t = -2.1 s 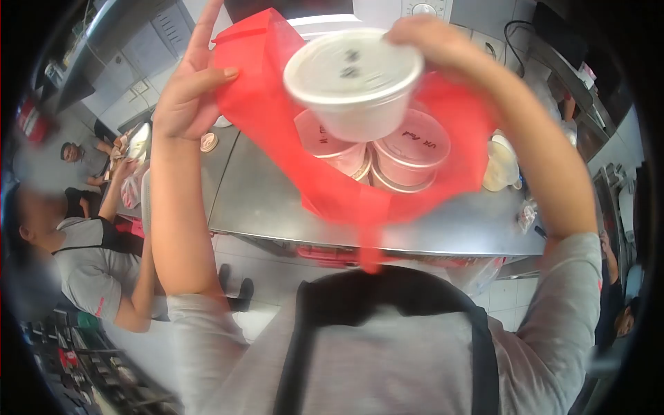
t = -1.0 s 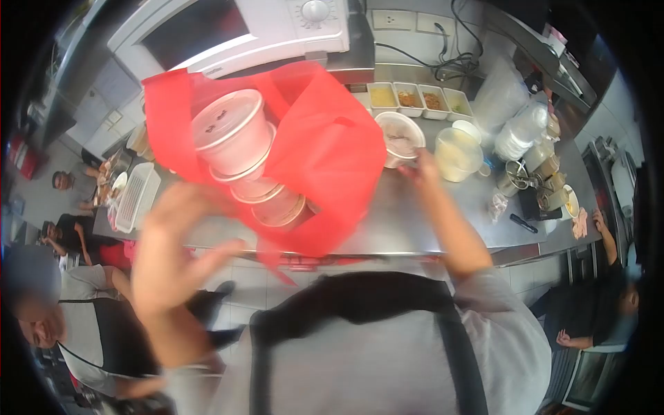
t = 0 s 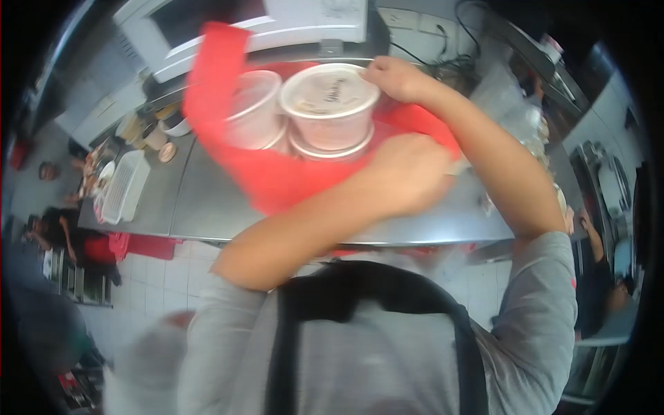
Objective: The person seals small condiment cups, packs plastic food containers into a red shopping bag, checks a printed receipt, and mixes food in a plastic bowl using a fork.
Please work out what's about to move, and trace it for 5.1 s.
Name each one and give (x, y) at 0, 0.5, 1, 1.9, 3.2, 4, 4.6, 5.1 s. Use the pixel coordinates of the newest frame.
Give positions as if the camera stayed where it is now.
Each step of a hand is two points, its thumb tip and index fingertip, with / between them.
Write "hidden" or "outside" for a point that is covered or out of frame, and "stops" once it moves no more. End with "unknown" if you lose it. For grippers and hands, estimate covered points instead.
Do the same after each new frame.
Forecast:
red shopping bag: (301, 156) (322, 145) (293, 150) (285, 155) (303, 162) stops
small clear condiment packet: (488, 204) (482, 204) (254, 148) hidden hidden hidden hidden hidden
printed paper receipt: hidden hidden hidden hidden (422, 132) (485, 177) (481, 166) (481, 165)
printed paper receipt: hidden hidden hidden hidden (516, 169) (483, 208) (480, 188) (479, 185)
left hand: (437, 190)/(430, 170) (290, 237)/(309, 223) (277, 246)/(286, 233) (273, 244)/(280, 238) (403, 157)/(425, 132) (482, 200)/(488, 167) (483, 175)/(487, 149) (475, 169)/(470, 142)
right hand: (357, 73)/(365, 75) (483, 197)/(489, 185) (310, 160)/(286, 139) (306, 228)/(305, 219) (516, 177)/(520, 158) (501, 195)/(502, 176) (493, 176)/(493, 171) (490, 174)/(490, 170)

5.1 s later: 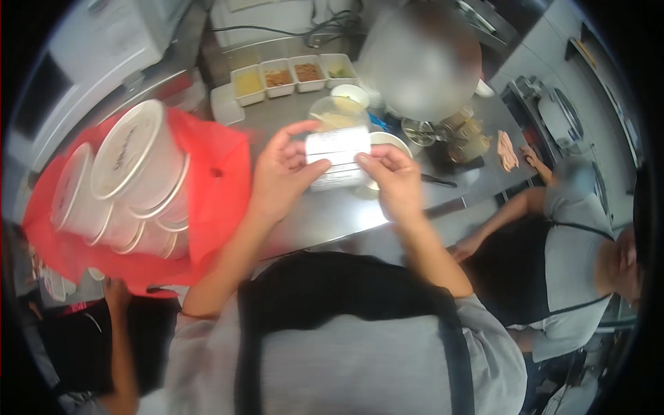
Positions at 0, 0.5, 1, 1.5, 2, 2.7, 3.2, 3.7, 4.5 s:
printed paper receipt: (338, 154) (315, 153) (364, 150) (416, 130) (434, 113) (437, 127) (410, 116) (407, 122) (418, 149)
printed paper receipt: (340, 183) hidden hidden hidden hidden hidden (417, 148) (406, 163) hidden
left hand: (327, 164)/(315, 127) (307, 158)/(281, 129) (370, 150)/(340, 124) (419, 132)/(398, 101) (431, 118)/(411, 89) (437, 142)/(418, 106) (411, 124)/(403, 106) (411, 125)/(389, 99) (421, 153)/(413, 138)
right hand: (357, 160)/(359, 154) (490, 130)/(492, 134) (497, 139)/(495, 143) (481, 163)/(480, 163) (492, 132)/(482, 130) (446, 123)/(438, 78) (487, 122)/(490, 122) (492, 146)/(487, 147) (479, 143)/(473, 135)

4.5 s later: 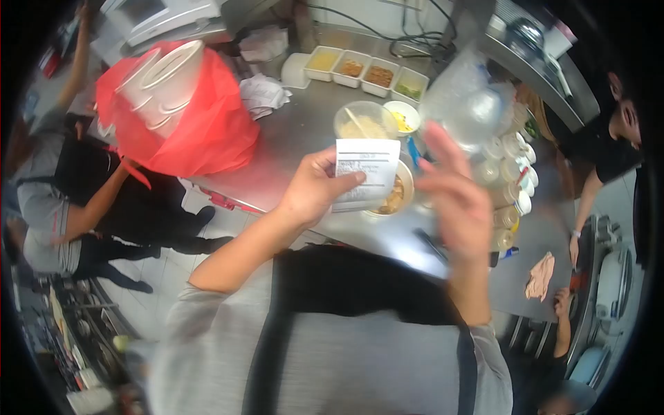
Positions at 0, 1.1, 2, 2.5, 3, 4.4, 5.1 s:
red shopping bag: (182, 116) (182, 116) (187, 130) (188, 113) (173, 106) (273, 398) (522, 392)
printed paper receipt: (366, 171) (102, 101) (101, 114) (101, 114) (101, 114) outside hidden
left hand: (365, 176)/(369, 157) (123, 169)/(120, 150) (107, 88)/(99, 58) (124, 149)/(123, 125) (115, 75)/(116, 59) (232, 302)/(266, 303) (492, 337)/(486, 343)
right hand: (431, 198)/(419, 180) (112, 96)/(109, 86) (178, 110)/(209, 76) (110, 111)/(135, 50) (94, 54)/(104, 55) unknown

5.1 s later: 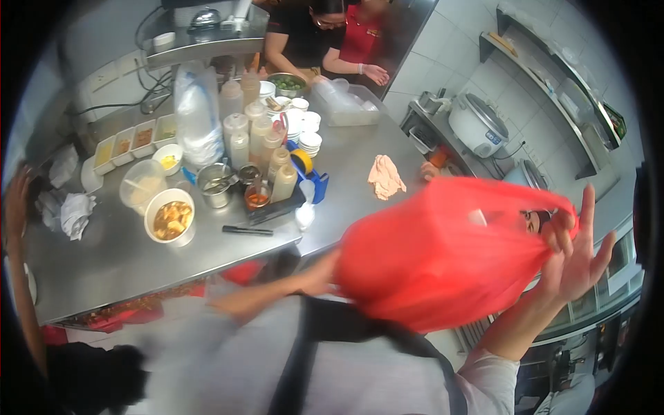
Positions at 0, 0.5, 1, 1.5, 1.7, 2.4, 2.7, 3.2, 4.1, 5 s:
red shopping bag: (441, 254) (424, 133) (387, 93) (385, 97) stops
clear plastic bowl of minced food: (143, 186) (143, 186) (143, 186) (143, 186) (143, 186) (144, 188) (127, 218) (126, 231) (122, 275) (119, 231)
clear round plastic lid: (141, 183) (141, 183) (141, 183) (141, 183) (141, 183) (141, 185) (125, 216) (126, 229) (97, 191) (104, 186)
white plastic fork: (136, 186) (136, 186) (136, 186) (136, 186) (136, 186) (136, 186) (116, 217) (119, 233) (121, 279) (131, 241)
left hand: (347, 246)/(359, 257) (367, 143)/(385, 150) (371, 89)/(367, 96) (377, 150)/(369, 140) (300, 218)/(297, 215) (141, 249)/(119, 248) (138, 240)/(99, 236) (114, 256)/(99, 240) (98, 270)/(100, 263) (101, 234)/(94, 224)
right hand: (608, 237)/(582, 182) (496, 58)/(478, 50) (437, 51)/(426, 47) (429, 71)/(427, 68) (433, 91)/(433, 84) (159, 171)/(164, 171) (134, 194)/(138, 192) (105, 207)/(110, 204) (89, 191)/(87, 183) (134, 239)/(134, 236)

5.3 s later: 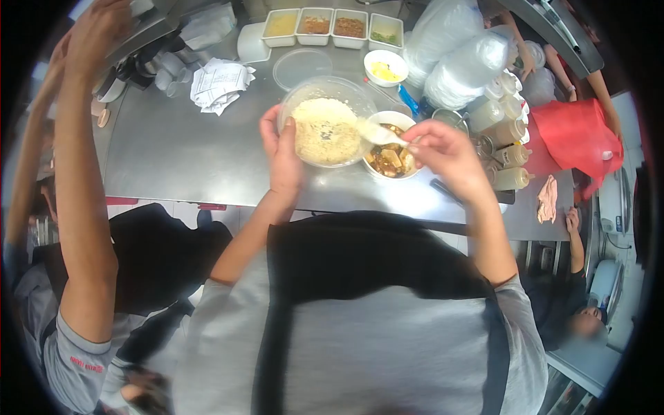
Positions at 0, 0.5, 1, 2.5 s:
clear plastic bowl of minced food: (327, 124) (304, 129) (245, 160) (292, 57)
clear round plastic lid: (303, 68) (303, 68) (297, 66) (294, 55)
white plastic fork: (384, 135) (362, 115) (246, 147) (292, 41)
left hand: (289, 120)/(285, 108) (266, 128)/(264, 118) (213, 176)/(210, 174) (281, 63)/(262, 52)
right hand: (411, 149)/(406, 140) (384, 130)/(381, 117) (311, 92)/(309, 90) (323, 47)/(325, 42)

